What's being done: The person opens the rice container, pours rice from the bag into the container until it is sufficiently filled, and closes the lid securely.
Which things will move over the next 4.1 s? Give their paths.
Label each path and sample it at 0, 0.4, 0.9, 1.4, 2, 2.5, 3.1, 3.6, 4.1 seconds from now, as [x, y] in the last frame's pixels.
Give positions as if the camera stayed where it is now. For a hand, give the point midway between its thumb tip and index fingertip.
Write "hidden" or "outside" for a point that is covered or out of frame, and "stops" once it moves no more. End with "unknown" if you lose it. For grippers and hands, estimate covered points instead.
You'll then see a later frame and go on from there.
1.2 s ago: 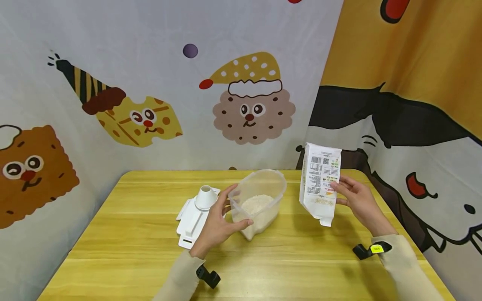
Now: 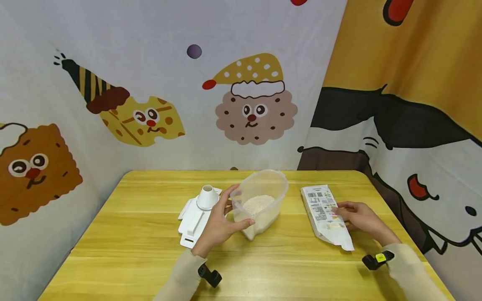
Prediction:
left hand: [247, 203] [247, 204] [247, 203] [247, 204] [247, 204] [247, 204] [246, 203] [234, 204] [215, 210]
right hand: [337, 208] [337, 207] [326, 196] [308, 191] [288, 190] [281, 192] stops

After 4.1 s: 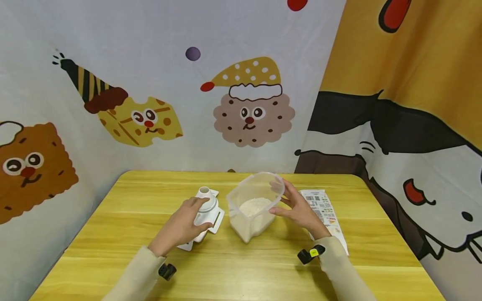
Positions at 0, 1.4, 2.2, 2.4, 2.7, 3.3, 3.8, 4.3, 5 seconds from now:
clear plastic rice container: [255, 207] [255, 207] [254, 207] [254, 207] [254, 207] [254, 207] [255, 208] [254, 211] [253, 219]
white lid with spout and latches: [204, 215] [202, 216] [199, 203] [199, 198] [200, 192] [207, 181] [225, 179] [240, 180] [261, 186]
left hand: [211, 212] [194, 222] [188, 206] [187, 201] [187, 195] [194, 185] [210, 182] [224, 182] [243, 185]

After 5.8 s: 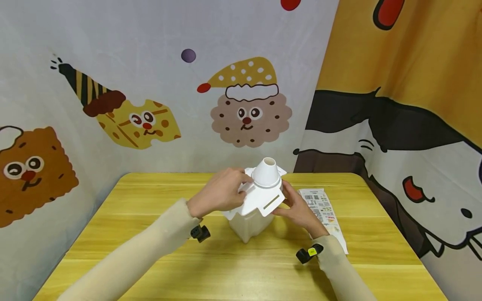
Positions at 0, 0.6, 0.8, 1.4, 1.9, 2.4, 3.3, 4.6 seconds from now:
left hand: [246, 193] [251, 191] [251, 193] [253, 194] [254, 199] [241, 211] [242, 211] [252, 211]

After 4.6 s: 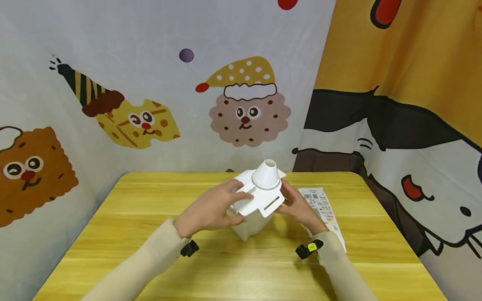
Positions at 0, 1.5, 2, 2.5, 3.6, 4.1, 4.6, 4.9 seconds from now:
white lid with spout and latches: [257, 191] [255, 193] [253, 193] [249, 194] stops
left hand: [250, 211] [243, 205] [238, 204] [229, 200] [236, 207] [243, 212] stops
right hand: [273, 193] [271, 195] [270, 198] [265, 204] stops

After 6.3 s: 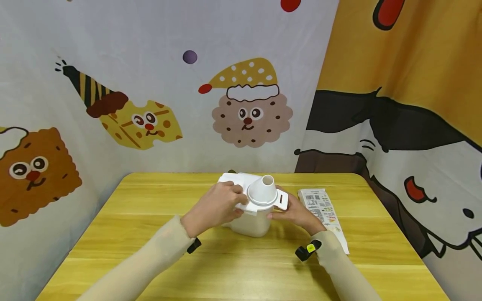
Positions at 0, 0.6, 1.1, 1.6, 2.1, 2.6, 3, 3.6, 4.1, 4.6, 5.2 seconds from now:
left hand: [244, 209] [244, 204] [241, 199] [236, 197] [234, 198] [236, 194] [236, 195] [237, 193] stops

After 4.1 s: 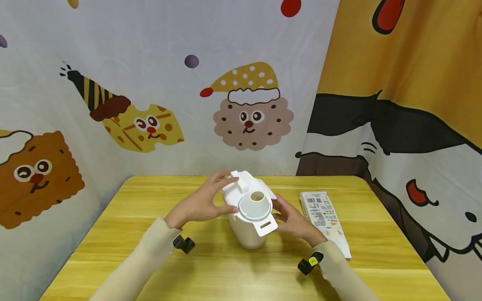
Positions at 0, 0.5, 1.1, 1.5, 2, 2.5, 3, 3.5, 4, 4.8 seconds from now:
left hand: [239, 196] [240, 197] [240, 195] [240, 194] [238, 190] [241, 191] [253, 209] [258, 217] [256, 223] [253, 221]

